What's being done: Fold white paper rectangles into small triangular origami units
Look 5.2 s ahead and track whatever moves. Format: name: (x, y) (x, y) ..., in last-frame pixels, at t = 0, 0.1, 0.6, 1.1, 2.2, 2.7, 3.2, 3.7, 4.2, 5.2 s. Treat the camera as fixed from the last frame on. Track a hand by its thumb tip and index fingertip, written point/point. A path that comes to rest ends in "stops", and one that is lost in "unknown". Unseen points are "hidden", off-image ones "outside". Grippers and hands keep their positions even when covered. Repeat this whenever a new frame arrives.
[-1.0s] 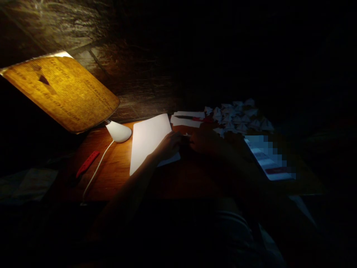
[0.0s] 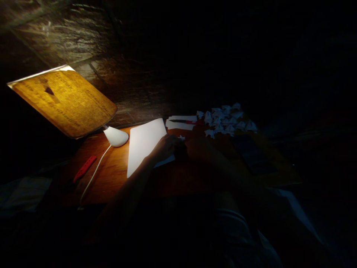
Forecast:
left hand: (173, 146)/(181, 143) (173, 145)/(182, 142) (173, 145)/(181, 143) (174, 146)/(183, 142) (173, 147)/(184, 142) (172, 147)/(178, 145) (176, 143)/(180, 141) (174, 142)/(182, 133) (176, 142)/(180, 129) (176, 143)/(178, 137)
right hand: (187, 148)/(187, 149) (189, 151)/(188, 147) (209, 158)/(212, 148) (198, 150)/(200, 146) (192, 146)/(187, 145) (187, 145)/(187, 143) (181, 142)/(186, 142) (183, 140)/(182, 133) (184, 140)/(183, 135) (185, 139)/(184, 137)

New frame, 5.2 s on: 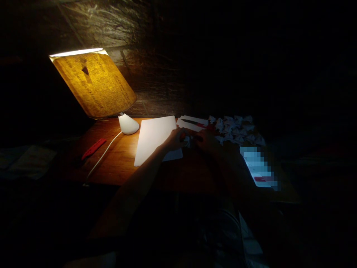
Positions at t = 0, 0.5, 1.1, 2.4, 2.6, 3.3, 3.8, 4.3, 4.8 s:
small folded white paper: (187, 140) (190, 135) (190, 133) (192, 136) (191, 138) (189, 143) (191, 144) (191, 143) (193, 142)
left hand: (185, 142)/(188, 137) (192, 136)/(190, 135) (191, 136)/(186, 135) (187, 133)/(187, 128) (189, 137)/(192, 137) (189, 143)/(192, 142) (191, 145)/(192, 145) (190, 146)/(190, 146) (189, 145)/(189, 146)
right hand: (194, 140)/(193, 138) (192, 134)/(195, 137) (190, 138)/(192, 137) (195, 136)/(195, 135) (194, 138)/(196, 136) (194, 143)/(193, 140) (195, 145)/(193, 143) (194, 149)/(193, 146) (192, 143)/(193, 143)

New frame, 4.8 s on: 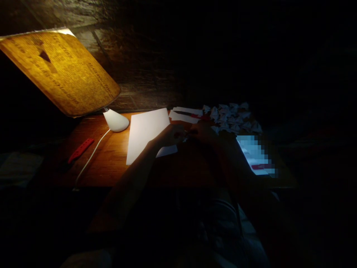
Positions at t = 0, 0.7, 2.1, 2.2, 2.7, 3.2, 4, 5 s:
left hand: (183, 139)/(183, 140) (184, 140)/(182, 139) (184, 139)/(183, 139) (183, 139)/(183, 140) (180, 141)/(185, 143) (172, 146)/(186, 141) (178, 144)/(185, 143) (181, 145)/(185, 143)

